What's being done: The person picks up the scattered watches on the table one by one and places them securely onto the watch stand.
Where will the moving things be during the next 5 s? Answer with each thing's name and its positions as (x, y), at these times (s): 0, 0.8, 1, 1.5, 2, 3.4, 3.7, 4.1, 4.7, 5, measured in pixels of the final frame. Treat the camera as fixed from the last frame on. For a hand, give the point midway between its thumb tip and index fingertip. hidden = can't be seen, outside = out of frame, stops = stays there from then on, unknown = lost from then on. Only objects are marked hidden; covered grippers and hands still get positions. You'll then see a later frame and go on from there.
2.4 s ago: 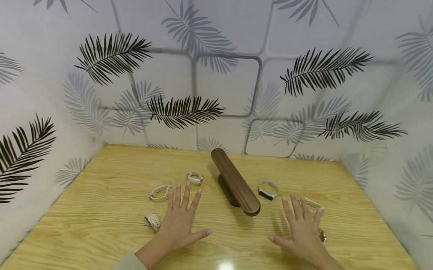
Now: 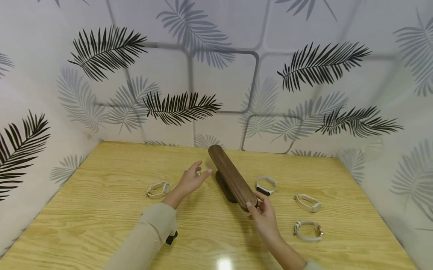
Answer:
dark wooden watch stand: (232, 178) (233, 177) (233, 178) (234, 177) (233, 178) (228, 186) (229, 190) (230, 194) stops
left hand: (208, 162) (207, 160) (207, 159) (205, 155) (201, 156) (192, 176) (192, 181) (192, 188) (188, 180) (190, 169)
right hand: (249, 192) (254, 191) (257, 190) (262, 189) (263, 188) (266, 184) (268, 184) (270, 186) (270, 185) (257, 187)

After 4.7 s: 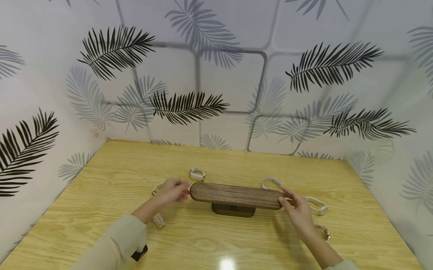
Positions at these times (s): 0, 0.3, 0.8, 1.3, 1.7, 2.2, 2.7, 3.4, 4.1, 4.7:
rose-gold watch with white strap: (198, 175) (198, 175) (200, 176) (195, 177) (193, 177) (188, 171) (185, 177) (191, 186) (193, 189) (194, 190)
left hand: (194, 180) (195, 169) (202, 172) (198, 179) (196, 181) (190, 169) (187, 175) (192, 185) (196, 186) (198, 185)
right hand: (276, 187) (263, 189) (260, 193) stops

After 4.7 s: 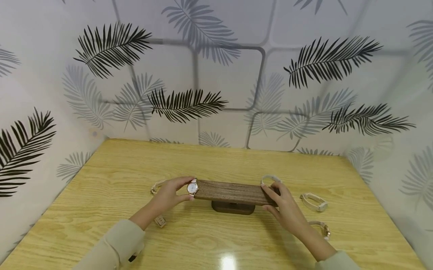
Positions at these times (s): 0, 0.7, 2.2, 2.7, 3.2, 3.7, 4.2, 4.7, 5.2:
rose-gold watch with white strap: (193, 188) (198, 188) (214, 190) (224, 191) (231, 192) stops
left hand: (197, 183) (203, 185) (218, 187) (226, 188) (233, 189) (233, 189) (234, 189) (234, 189) (216, 184)

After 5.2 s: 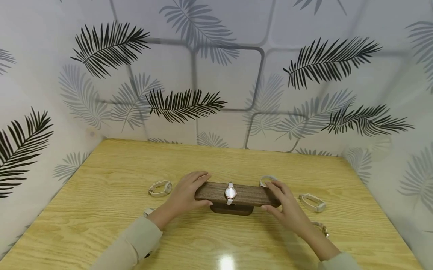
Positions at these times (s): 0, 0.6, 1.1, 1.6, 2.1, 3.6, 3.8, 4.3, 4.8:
gray fitness band with black screen: (269, 181) (269, 181) (269, 181) (270, 182) (270, 182) (281, 181) (284, 180) (286, 182) (291, 184)
right hand: (262, 189) (275, 172) (276, 176) (272, 181) (272, 182) (282, 177) (285, 176) (287, 174) (288, 175)

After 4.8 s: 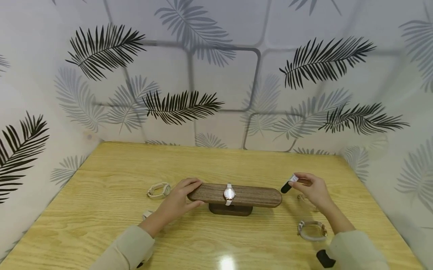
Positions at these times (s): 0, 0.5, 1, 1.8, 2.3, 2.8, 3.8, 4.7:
gray fitness band with black screen: (289, 184) (287, 195) (286, 197) (262, 198) (262, 198) (261, 198) (252, 197) (241, 196)
right hand: (286, 174) (282, 182) (282, 182) (261, 181) (260, 182) (261, 187) (250, 192) (240, 191)

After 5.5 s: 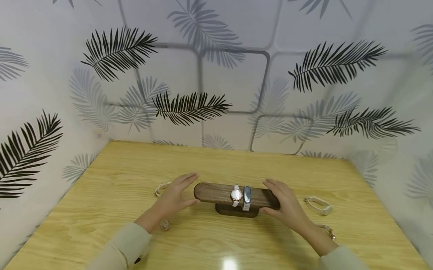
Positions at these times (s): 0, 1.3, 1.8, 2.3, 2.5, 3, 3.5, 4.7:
cream watch with round white face: (162, 189) (172, 191) (172, 192) (177, 189) (178, 188) (186, 188) (188, 187) (198, 189)
left hand: (201, 184) (180, 186) (180, 188) (182, 185) (184, 184) (191, 184) (193, 183) (203, 187)
right hand: (258, 191) (271, 195) stops

